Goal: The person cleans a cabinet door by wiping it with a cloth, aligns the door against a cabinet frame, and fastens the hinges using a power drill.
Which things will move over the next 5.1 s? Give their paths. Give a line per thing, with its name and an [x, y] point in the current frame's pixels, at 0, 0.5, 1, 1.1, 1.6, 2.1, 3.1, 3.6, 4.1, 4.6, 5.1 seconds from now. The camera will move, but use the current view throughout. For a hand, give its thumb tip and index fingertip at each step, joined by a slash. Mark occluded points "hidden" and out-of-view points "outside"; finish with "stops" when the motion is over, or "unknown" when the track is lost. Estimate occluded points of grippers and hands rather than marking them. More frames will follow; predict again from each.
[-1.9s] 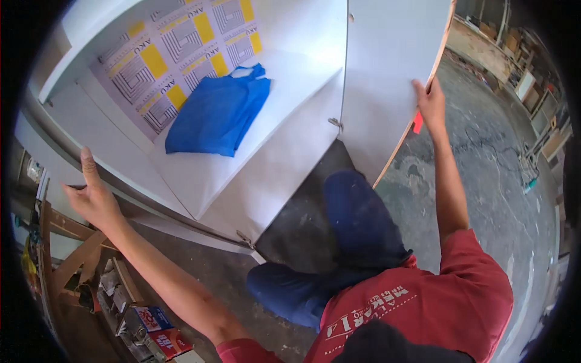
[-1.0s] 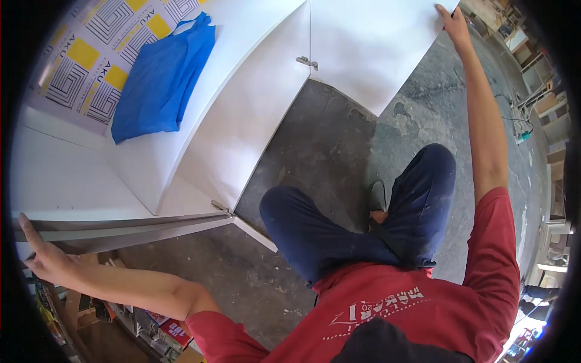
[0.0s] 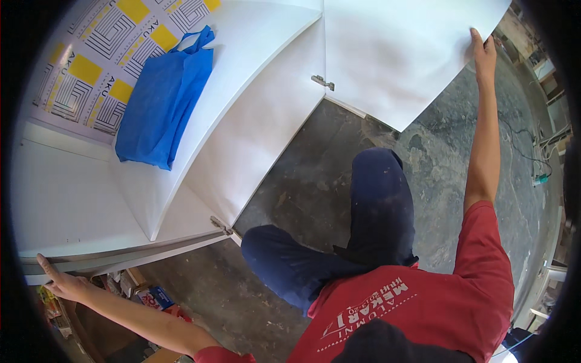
left hand: [41, 254]/[40, 257] [58, 270]/[55, 273] [108, 272]/[107, 261] [172, 319]/[169, 306] outside outside outside [217, 324]/[220, 317] [160, 350]/[174, 351] outside [319, 332]/[326, 323]
right hand: [472, 30]/[473, 31] [470, 48]/[472, 42] [415, 243]/[415, 239] [389, 310]/[393, 291] [421, 237]/[423, 236] outside [114, 294]/[111, 287] [69, 293]/[70, 288] [66, 331]/[69, 329] unknown

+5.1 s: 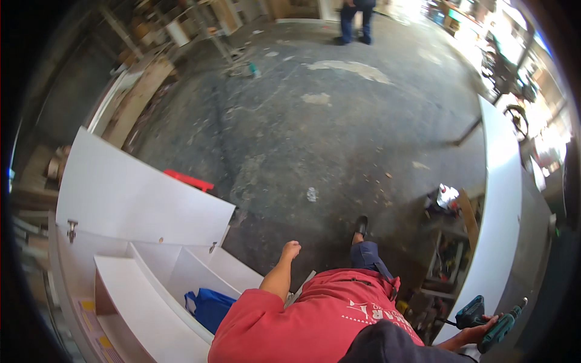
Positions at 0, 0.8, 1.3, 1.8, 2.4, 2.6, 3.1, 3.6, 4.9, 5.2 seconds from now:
white hinged cabinet door: [141, 200] [141, 200] [141, 200] [141, 200] [107, 194] [105, 193] [102, 195] [99, 196] [91, 193] [91, 193]
teal cordless drill: [492, 327] [241, 93] [168, 163] [143, 231] [112, 261] [109, 263] [107, 252] [106, 249] stops
left hand: [300, 246]/[300, 243] [286, 228]/[284, 229] [204, 176]/[194, 181] [146, 224]/[145, 228] [104, 252]/[102, 252] [98, 253]/[97, 254] [100, 245]/[98, 245] stops
right hand: [497, 317]/[500, 312] [278, 116]/[279, 114] [194, 173]/[187, 173] [120, 181]/[110, 183] [63, 214]/[48, 214] [65, 216]/[48, 215] [65, 216]/[49, 214] [64, 215]/[47, 211] [62, 216]/[58, 214] [82, 219]/[86, 227]

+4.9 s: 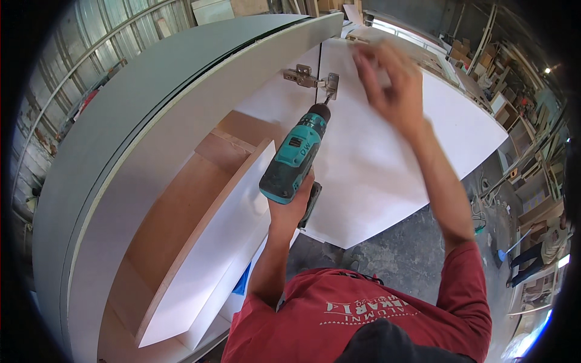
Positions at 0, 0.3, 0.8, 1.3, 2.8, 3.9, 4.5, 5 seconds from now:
teal cordless drill: [295, 162] [296, 160] [295, 161] [291, 160] [283, 154] [278, 142] stops
left hand: [312, 171]/[306, 163] [311, 171]/[307, 163] [309, 172]/[305, 164] [306, 170]/[302, 163] [303, 158]/[303, 154] [297, 150]/[291, 141] stops
right hand: [355, 67]/[355, 51] [347, 109]/[330, 115] [338, 104]/[319, 99] [336, 103]/[317, 97] [336, 99]/[328, 105] [336, 97]/[326, 98] [338, 87]/[326, 87] [375, 33]/[391, 48]

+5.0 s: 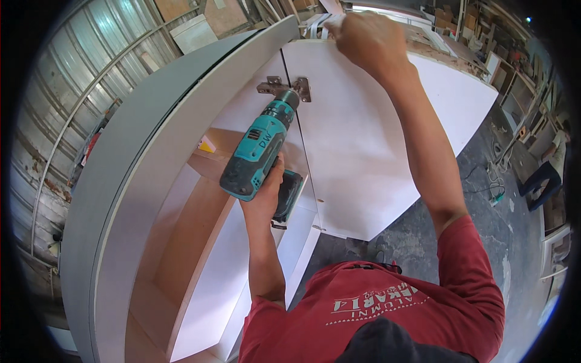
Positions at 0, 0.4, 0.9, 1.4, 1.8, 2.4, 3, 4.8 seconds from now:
white hinged cabinet door: [377, 141] [372, 141] [374, 140] [377, 148] [360, 217] stops
teal cordless drill: [262, 154] [262, 157] [263, 155] [261, 178] [289, 239] [324, 279] [319, 260] [321, 251]
left hand: [282, 160]/[276, 153] [280, 162]/[274, 152] [282, 164]/[275, 153] [280, 181]/[277, 176] [303, 239]/[300, 230] [334, 275]/[330, 272] [324, 257]/[321, 257] [325, 248]/[323, 248]
right hand: [328, 26]/[349, 36] [326, 32]/[350, 43] [312, 80]/[306, 79] [312, 83]/[299, 84] [340, 155]/[350, 169] [383, 314]/[390, 312] [330, 247]/[329, 250] [324, 232]/[323, 233]

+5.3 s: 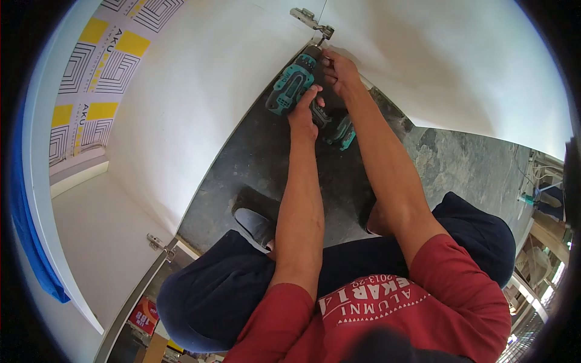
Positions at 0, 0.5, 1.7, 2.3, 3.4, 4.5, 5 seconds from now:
teal cordless drill: [300, 91] [298, 92] [299, 93] [295, 93] [292, 95] [281, 109] [254, 116]
left hand: [314, 87]/[309, 83] [314, 87]/[312, 87] [313, 85]/[315, 87] [309, 88]/[308, 87] [307, 91]/[307, 90] [292, 106]/[293, 105] [260, 107]/[263, 104]
right hand: [323, 50]/[316, 51] [330, 50]/[320, 51] [332, 52]/[323, 52] [329, 53]/[320, 54] [324, 38]/[315, 39] [329, 48]/[322, 52] [294, 66]/[296, 59]

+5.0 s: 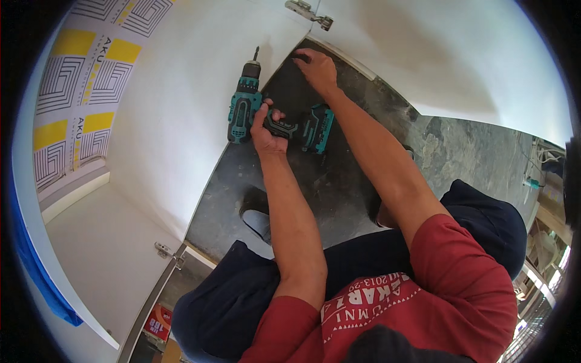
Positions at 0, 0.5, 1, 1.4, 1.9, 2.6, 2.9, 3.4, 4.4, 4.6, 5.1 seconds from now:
teal cordless drill: [259, 113] [269, 105] [301, 84] [303, 83] [301, 83] [298, 79] [298, 82] [295, 80] [276, 92] [264, 101] [278, 90]
left hand: [264, 105]/[267, 101] [278, 99]/[278, 93] [317, 81]/[318, 77] [318, 80]/[317, 75] [321, 80]/[314, 72] [319, 77]/[315, 75] [319, 80]/[315, 77] [317, 80]/[312, 77] [292, 92]/[288, 87] [278, 96]/[273, 92] [294, 88]/[292, 85]
right hand: [296, 61]/[298, 53] [320, 45]/[316, 52] [324, 32]/[315, 39] [322, 29]/[312, 35] [324, 28]/[320, 39] [341, 38]/[325, 40] [337, 38]/[324, 42] [330, 28]/[322, 30] [316, 22]/[310, 24] [317, 28]/[312, 34] [315, 30]/[304, 39]

